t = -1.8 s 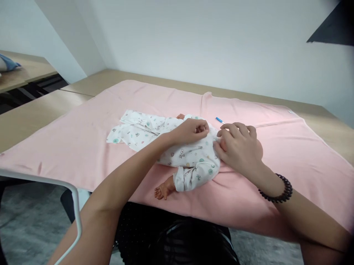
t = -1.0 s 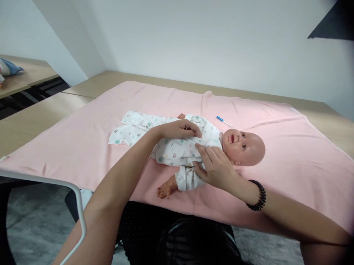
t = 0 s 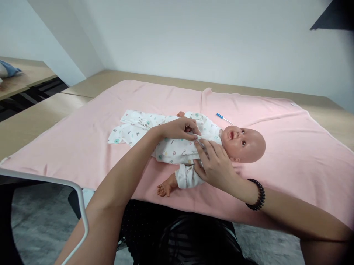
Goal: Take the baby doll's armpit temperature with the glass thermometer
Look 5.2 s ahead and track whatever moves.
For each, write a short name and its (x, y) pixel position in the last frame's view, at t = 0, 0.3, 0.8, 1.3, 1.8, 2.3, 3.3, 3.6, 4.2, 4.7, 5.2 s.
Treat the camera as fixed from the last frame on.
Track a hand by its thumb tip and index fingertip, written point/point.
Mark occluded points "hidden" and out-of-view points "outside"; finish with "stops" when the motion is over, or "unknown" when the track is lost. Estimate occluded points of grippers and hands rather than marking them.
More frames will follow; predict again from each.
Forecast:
left hand: (198, 139)/(200, 139) (198, 139)/(198, 139) (197, 137)/(195, 138) (196, 137)/(196, 136) (193, 136)/(193, 137) (193, 137)/(190, 136) (181, 132)/(184, 136) (179, 137)/(183, 139) (179, 142)/(183, 141) stops
right hand: (196, 160)/(196, 142) (195, 160)/(196, 142) (196, 159)/(196, 141) (194, 159)/(196, 140) (194, 159)/(195, 141) (194, 158)/(196, 139) (189, 159)/(184, 140) (180, 160)/(174, 144) (182, 162)/(177, 147) stops

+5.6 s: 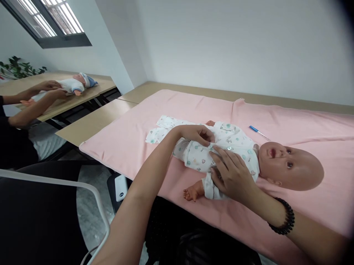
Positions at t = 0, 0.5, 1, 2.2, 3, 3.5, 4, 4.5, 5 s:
left hand: (209, 149)/(212, 149) (209, 149)/(210, 149) (210, 148)/(202, 146) (207, 130)/(203, 131) (218, 131)/(220, 118) (210, 142)/(222, 126) (209, 143)/(220, 132) stops
right hand: (213, 169)/(210, 154) (213, 168)/(211, 150) (211, 168)/(210, 149) (214, 174)/(207, 160) (214, 188)/(204, 179) (211, 204)/(206, 185) (213, 189)/(213, 176) (207, 181)/(208, 168) (207, 181)/(205, 167)

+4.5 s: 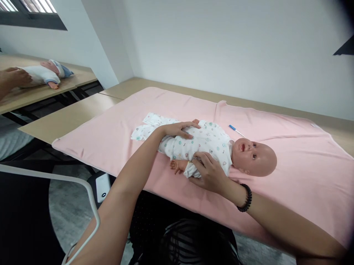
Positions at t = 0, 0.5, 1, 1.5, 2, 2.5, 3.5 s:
left hand: (192, 138)/(202, 130) (192, 138)/(203, 130) (195, 130)/(203, 128) (195, 130)/(202, 128) (197, 130)/(202, 128) (190, 117)/(191, 117) (189, 119)/(182, 127)
right hand: (189, 173)/(191, 161) (189, 173)/(188, 160) (189, 173)/(188, 163) (188, 173)/(188, 165) (194, 179)/(192, 167) (280, 119)/(249, 124) (249, 137)/(235, 139)

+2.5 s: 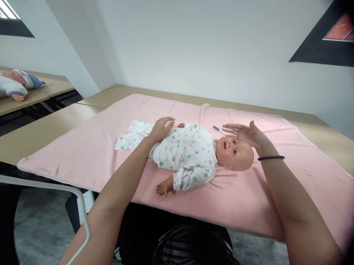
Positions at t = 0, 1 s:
left hand: (175, 121)/(176, 122) (174, 124)/(168, 132)
right hand: (252, 118)/(228, 124) (230, 135)/(218, 139)

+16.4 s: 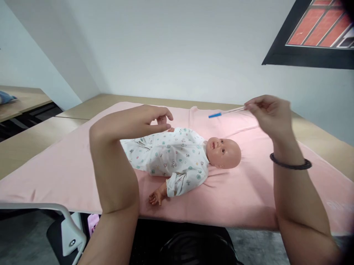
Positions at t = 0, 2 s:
glass thermometer with blue end: (227, 112) (203, 88)
left hand: (171, 127)/(172, 124) (131, 67)/(129, 50)
right hand: (255, 103)/(256, 103) (246, 80)/(261, 71)

